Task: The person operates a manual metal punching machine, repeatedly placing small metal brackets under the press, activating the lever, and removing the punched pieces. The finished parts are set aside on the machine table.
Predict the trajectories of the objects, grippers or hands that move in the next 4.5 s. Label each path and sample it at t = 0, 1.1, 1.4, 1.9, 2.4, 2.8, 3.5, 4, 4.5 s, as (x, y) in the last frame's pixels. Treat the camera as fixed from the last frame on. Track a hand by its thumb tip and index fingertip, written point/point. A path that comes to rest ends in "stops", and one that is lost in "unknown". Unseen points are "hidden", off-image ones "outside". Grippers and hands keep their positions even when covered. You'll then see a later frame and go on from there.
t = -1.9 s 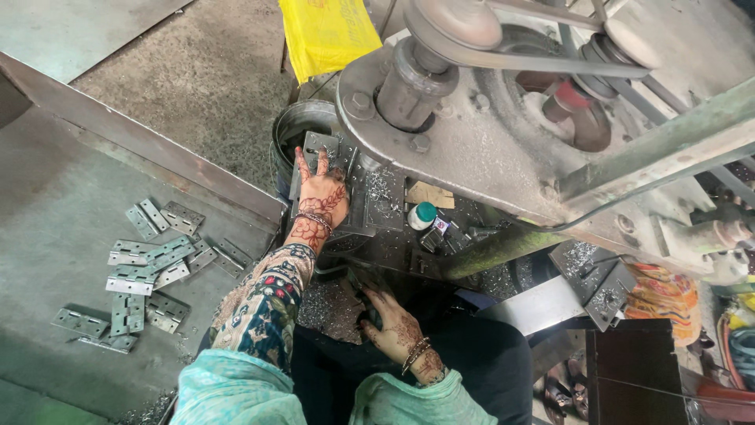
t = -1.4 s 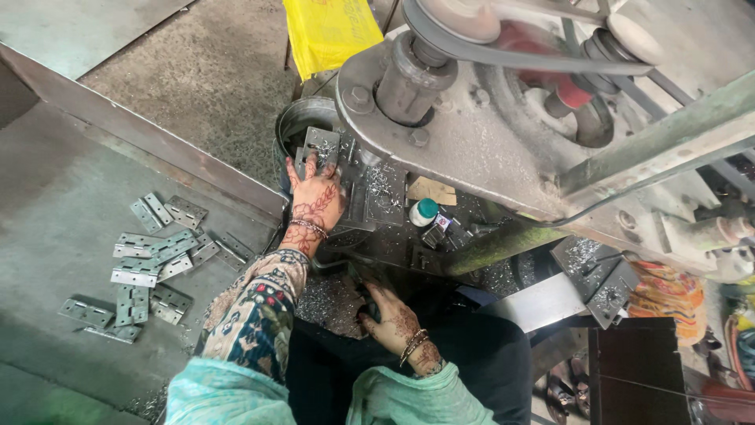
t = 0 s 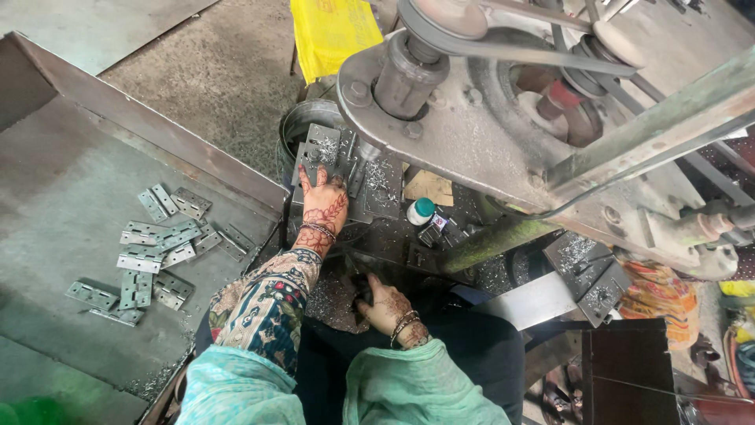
black-handled machine lever: (362, 289) (361, 299) (367, 288) (362, 300) (362, 291) (361, 295) (365, 299) (363, 294) (358, 308)
dark steel hinge: (340, 179) (342, 171) (346, 169) (351, 161) (335, 201) (335, 209) (334, 181) (344, 182) (344, 174)
left hand: (339, 192)/(341, 185) (345, 188)/(350, 173) (351, 186)/(354, 167) (355, 181)/(357, 163) (337, 221)/(339, 207) (338, 226)/(341, 209) (335, 205)/(336, 182) (350, 206)/(349, 184) (347, 196)/(351, 177)
right hand: (359, 308)/(369, 274) (356, 324)/(367, 288) (364, 303)/(373, 272) (357, 319)/(369, 282) (357, 309)/(368, 275) (356, 311)/(367, 278) (367, 222)/(366, 201) (359, 311)/(366, 273) (351, 324)/(365, 286)

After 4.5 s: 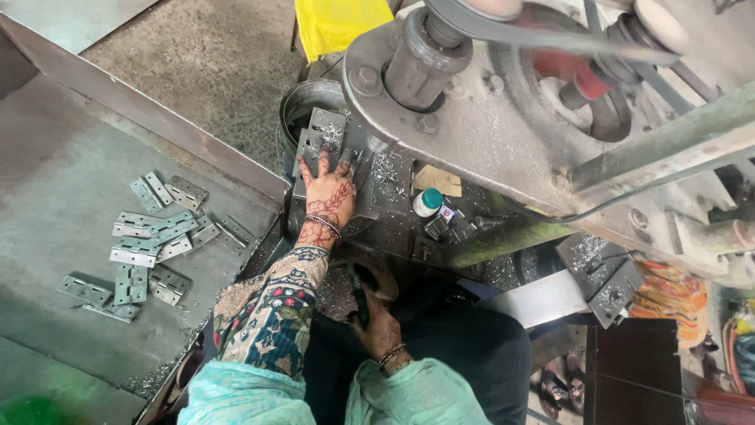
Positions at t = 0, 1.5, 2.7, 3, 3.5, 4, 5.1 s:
black-handled machine lever: (360, 301) (366, 282) (360, 271) (360, 277) (358, 292) (359, 285) (350, 272)
grey steel hinge: (131, 283) (131, 283) (131, 283) (123, 273) (153, 314) (193, 251) (332, 177)
brownish steel hinge: (168, 284) (168, 284) (168, 284) (164, 275) hidden hidden (158, 314)
left hand: (349, 185)/(353, 164) (354, 185)/(353, 176) (209, 243)/(198, 224) (161, 278)/(143, 261) (162, 312)/(155, 293) (186, 259)/(174, 235) (328, 190)/(332, 176)
right hand: (353, 317)/(367, 279) (362, 302)/(371, 268) (359, 286)/(366, 255) (357, 290)/(363, 259) (355, 310)/(360, 276) (353, 302)/(360, 268) (342, 293)/(354, 258)

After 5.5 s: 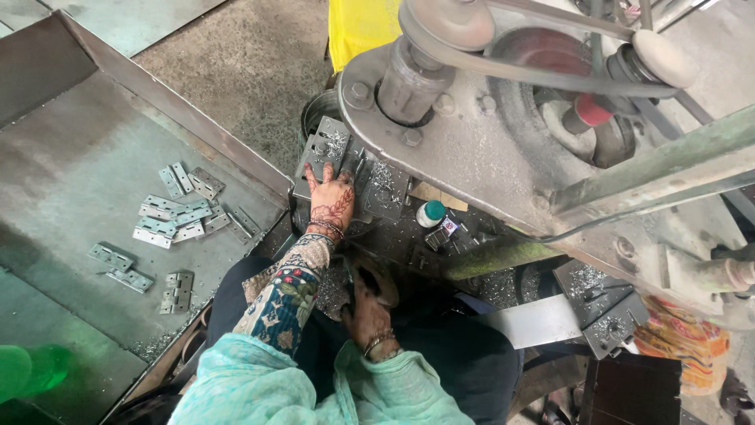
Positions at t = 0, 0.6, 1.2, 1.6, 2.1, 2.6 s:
black-handled machine lever: (350, 293) (350, 295) (350, 286) (345, 310) (350, 272) (353, 276)
left hand: (344, 191)/(347, 184) (344, 180)/(351, 170) (344, 183)/(352, 167) (344, 183)/(351, 163) (327, 221)/(330, 204) (331, 225)/(335, 207)
right hand: (344, 314)/(359, 276) (344, 313)/(357, 279) (346, 304)/(356, 273) (336, 323)/(355, 286) (346, 299)/(360, 265) (349, 297)/(363, 266)

